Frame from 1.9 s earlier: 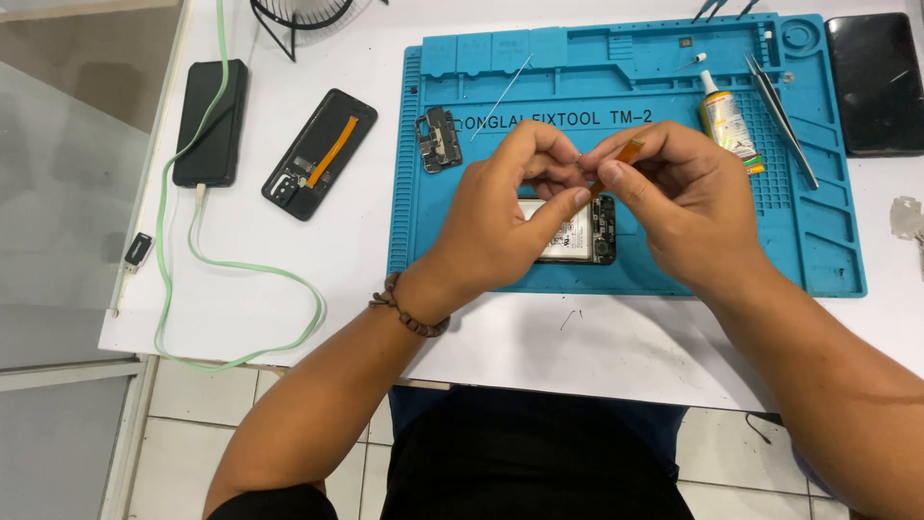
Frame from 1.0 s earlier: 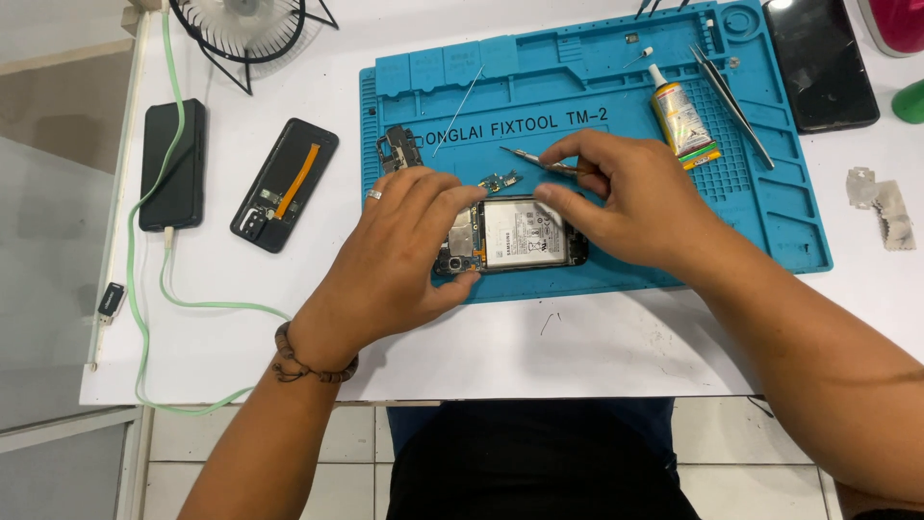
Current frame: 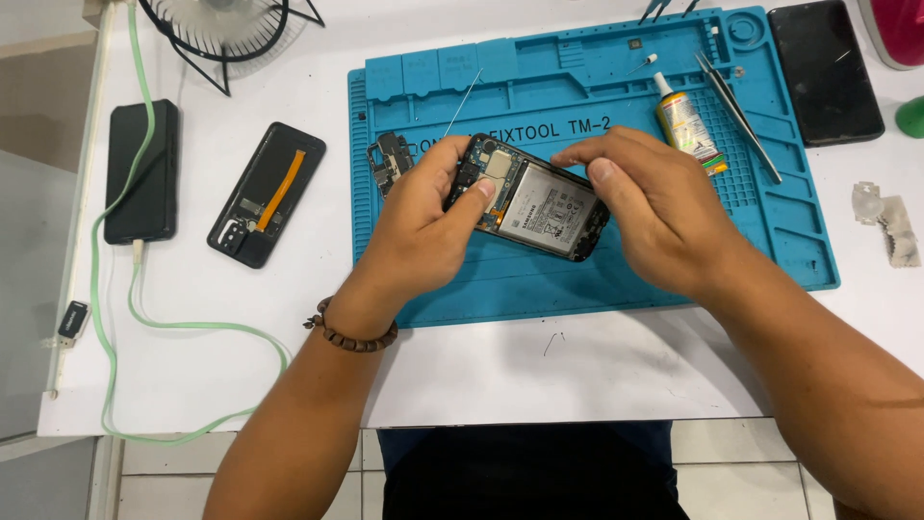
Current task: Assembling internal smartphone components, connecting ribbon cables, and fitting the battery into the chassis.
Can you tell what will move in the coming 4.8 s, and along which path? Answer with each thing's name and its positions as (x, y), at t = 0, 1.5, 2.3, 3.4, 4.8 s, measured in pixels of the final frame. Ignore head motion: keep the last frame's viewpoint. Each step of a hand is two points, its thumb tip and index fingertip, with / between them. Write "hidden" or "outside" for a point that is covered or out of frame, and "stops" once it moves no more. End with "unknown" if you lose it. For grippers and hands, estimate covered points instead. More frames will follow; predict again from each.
open smartphone chassis with battery: (530, 198) (531, 202) (530, 205) (509, 155) (521, 161)
narrow orange ribbon cable with white lettering: hidden (540, 211) (536, 218) (527, 158) (537, 167)
left hand: (488, 180)/(502, 167) (485, 203)/(507, 138) (497, 214)/(511, 151) (451, 165)/(431, 111) (459, 174)/(441, 117)
right hand: (601, 160)/(560, 161) (562, 218)/(557, 193) (557, 229)/(554, 194) (595, 167)/(571, 144) (605, 156)/(581, 146)

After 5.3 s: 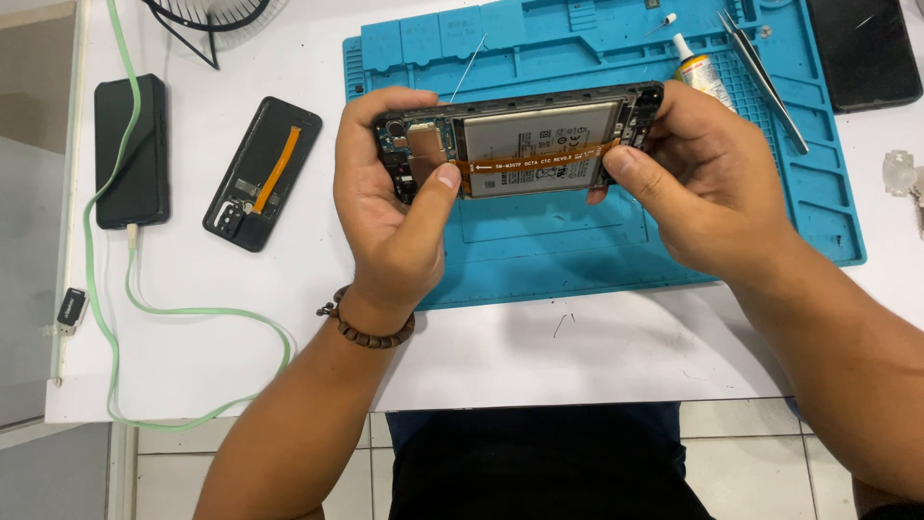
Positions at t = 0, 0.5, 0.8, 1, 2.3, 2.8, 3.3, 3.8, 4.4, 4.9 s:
open smartphone chassis with battery: (520, 144) (524, 147) (533, 137) (532, 144) (530, 166) (528, 172) (528, 172) (533, 159) (539, 135) (539, 130)
narrow orange ribbon cable with white lettering: (534, 160) (539, 164) (549, 143) (545, 147) (553, 178) (550, 184) (550, 185) (553, 176) (552, 157) (555, 157)
wide orange ribbon cable: (279, 168) (279, 168) (279, 168) (279, 168) (279, 168) (276, 154) (279, 156) (460, 142) (574, 157) (573, 157)
left hand: (445, 170)/(428, 111) (453, 177)/(441, 119) (470, 152)/(456, 93) (469, 150)/(459, 96) (264, 164)/(255, 169) (274, 160)/(270, 177) (251, 162)/(263, 181) (415, 102)/(428, 109) (555, 183)/(573, 181) (557, 197)/(568, 174)
right hand: (612, 154)/(597, 135) (615, 148)/(598, 139) (618, 135)/(599, 100) (616, 134)/(602, 99) (557, 234)/(557, 117) (552, 240)/(553, 119) (555, 240)/(552, 119) (551, 228)/(561, 113) (595, 214)/(567, 100) (574, 190)/(570, 94)

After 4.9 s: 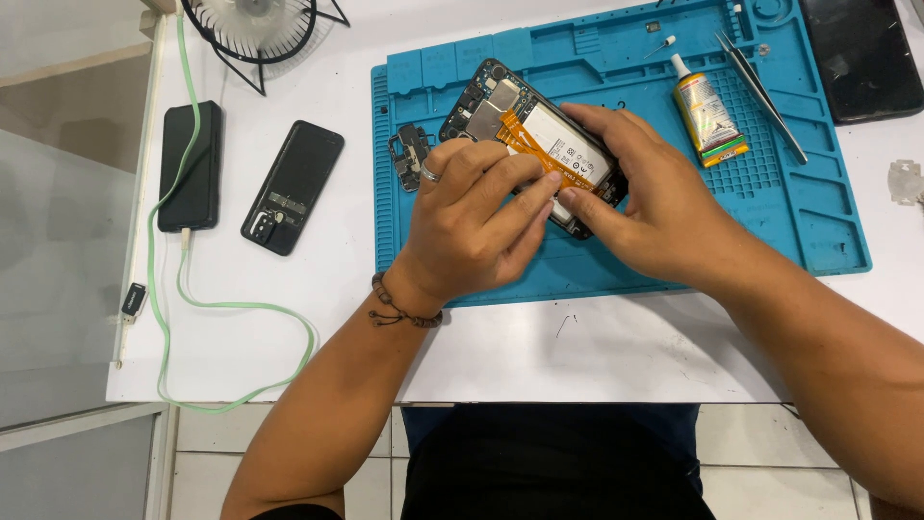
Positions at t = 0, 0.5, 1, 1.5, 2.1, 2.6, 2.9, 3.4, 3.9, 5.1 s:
open smartphone chassis with battery: (534, 142) (523, 158) (517, 157) (507, 150) (511, 152) (514, 157) (513, 157) (514, 161) (507, 168) (502, 171)
narrow orange ribbon cable with white lettering: (549, 165) (535, 178) (528, 177) (522, 166) (526, 168) (530, 167) (529, 168) (528, 171) (520, 180) (516, 187)
wide orange ribbon cable: (543, 159) (516, 172) (500, 174) (496, 165) (504, 159) (513, 152) (513, 147) (514, 148) (507, 157) (504, 164)
left hand: (544, 198)/(555, 178) (507, 169)/(457, 73) (499, 159)/(459, 81) (490, 151)/(442, 77) (493, 150)/(443, 80) (497, 158)/(445, 92) (470, 139)/(440, 74) (468, 139)/(455, 98) (464, 141)/(453, 106) (462, 148)/(451, 111)
right hand: (566, 195)/(562, 109) (558, 202)/(551, 118) (562, 197)/(555, 110) (555, 194)/(573, 149) (566, 175)/(577, 155) (581, 161)/(589, 145) (583, 155)/(597, 140) (584, 156)/(597, 142) (574, 167)/(588, 152) (573, 176)/(585, 159)

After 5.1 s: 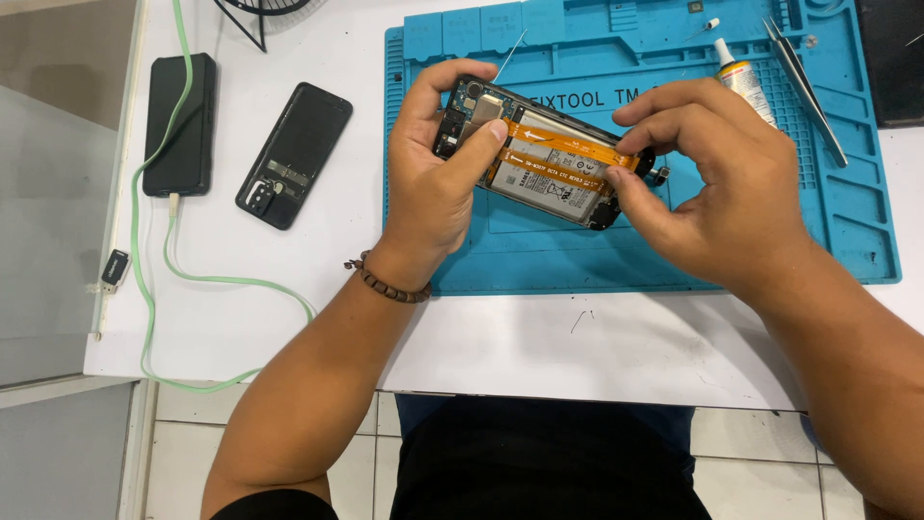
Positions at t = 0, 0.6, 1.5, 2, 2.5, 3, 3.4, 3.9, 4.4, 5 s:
open smartphone chassis with battery: (539, 153) (540, 156) (560, 161) (561, 164) (561, 167) (562, 169) (562, 169) (561, 170) (562, 170) (560, 160)
narrow orange ribbon cable with white lettering: (553, 172) (550, 178) (572, 176) (571, 181) (568, 184) (568, 184) (567, 184) (565, 185) (567, 185) (567, 171)
wide orange ribbon cable: (569, 144) (571, 149) (592, 156) (594, 164) (591, 166) (588, 170) (588, 170) (587, 172) (587, 170) (580, 145)
left hand: (498, 124)/(490, 81) (496, 124)/(492, 82) (527, 136)/(525, 102) (531, 151)/(537, 111) (525, 160)/(540, 118) (523, 159)/(538, 118) (520, 161)/(539, 119) (524, 160)/(538, 120) (529, 155)/(540, 121) (513, 132)/(518, 107)
right hand: (615, 163)/(631, 145) (615, 168)/(628, 150) (613, 168)/(616, 169) (613, 173)/(614, 176) (607, 176)/(610, 182) (607, 179)/(607, 187) (605, 179)/(606, 192) (604, 180)/(604, 194) (607, 179)/(609, 190) (622, 163)/(619, 125)

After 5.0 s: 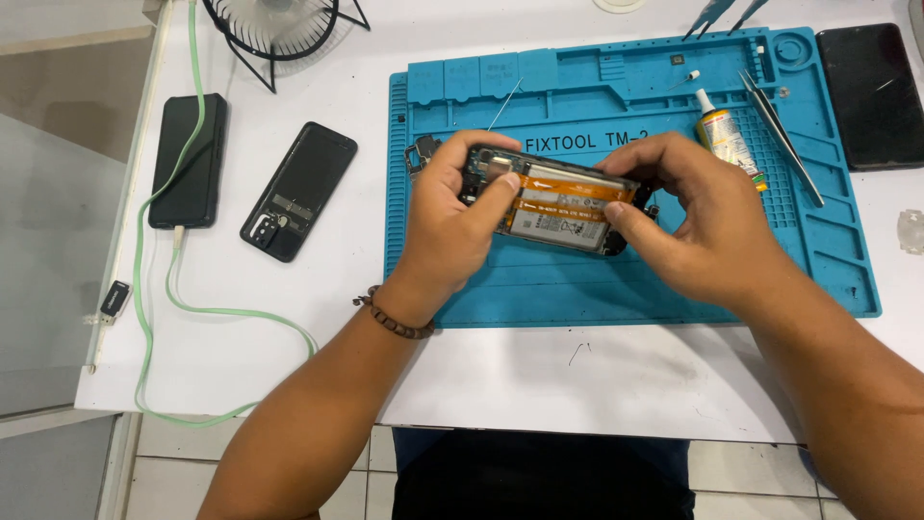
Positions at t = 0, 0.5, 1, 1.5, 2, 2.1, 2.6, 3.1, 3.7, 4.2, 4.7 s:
open smartphone chassis with battery: (556, 201) (550, 183) (558, 227) (534, 173) (564, 199) (539, 186) (478, 153) (518, 189) (555, 232) (561, 235) (564, 237)
narrow orange ribbon cable with white lettering: (563, 211) (564, 190) (567, 229) (532, 167) (559, 195) (535, 179) (476, 138) (519, 177) (555, 232) (558, 240) (562, 237)
wide orange ribbon cable: (575, 188) (567, 162) (559, 206) (503, 152) (539, 174) (512, 152) (448, 136) (494, 166) (536, 205) (539, 233) (549, 200)
small green circuit board: hidden hidden hidden hidden hidden hidden hidden (611, 145) (596, 174) (578, 196) (590, 183)
left hand: (512, 175)/(517, 153) (493, 163)/(492, 148) (558, 219)/(565, 203) (505, 165)/(509, 149) (540, 199)/(548, 159) (512, 177)/(523, 138) (466, 137)/(475, 109) (514, 170)/(520, 141) (557, 205)/(550, 124) (557, 202)/(549, 211) (563, 205)/(564, 176)
right hand: (614, 204)/(610, 170) (630, 184)/(630, 131) (624, 193)/(624, 139) (628, 191)/(617, 140) (613, 205)/(605, 167) (620, 198)/(610, 143) (541, 217)/(545, 193) (637, 153)/(625, 157) (623, 172)/(621, 180) (605, 199)/(607, 176) (625, 184)/(622, 183)

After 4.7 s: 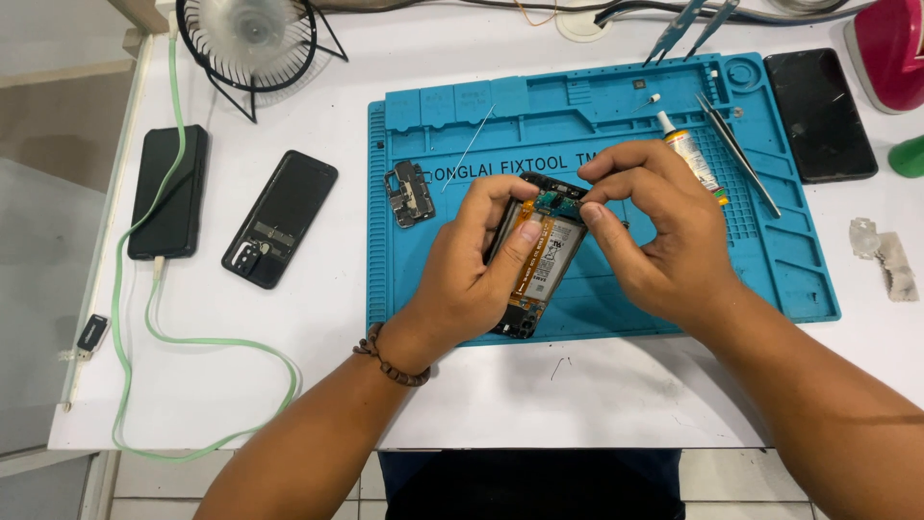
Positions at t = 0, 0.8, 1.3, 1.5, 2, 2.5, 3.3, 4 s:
open smartphone chassis with battery: (537, 256) (540, 258) (538, 258) (538, 258) (536, 263) (535, 267) (536, 270) (548, 272)
narrow orange ribbon cable with white lettering: (536, 256) (546, 254) (547, 255) (548, 254) (542, 259) (534, 264) (535, 268) (548, 274)
wide orange ribbon cable: (521, 221) (530, 235) (531, 232) (534, 230) (527, 244) (519, 253) (523, 258) (530, 276)
small green circuit board: (559, 204) (562, 195) (560, 195) (558, 195) (553, 202) (547, 210) (545, 217) (555, 224)
left hand: (534, 226)/(535, 198) (538, 239)/(530, 160) (542, 243)/(534, 158) (539, 241)/(536, 163) (531, 219)/(542, 186) (520, 209)/(528, 203) (520, 216)/(528, 214) (530, 250)/(552, 207)
right hand: (592, 204)/(589, 203) (597, 191)/(600, 197) (591, 196)/(597, 202) (587, 198)/(594, 201) (575, 209)/(590, 207) (560, 233)/(576, 205) (572, 227)/(575, 210) (580, 229)/(577, 214)

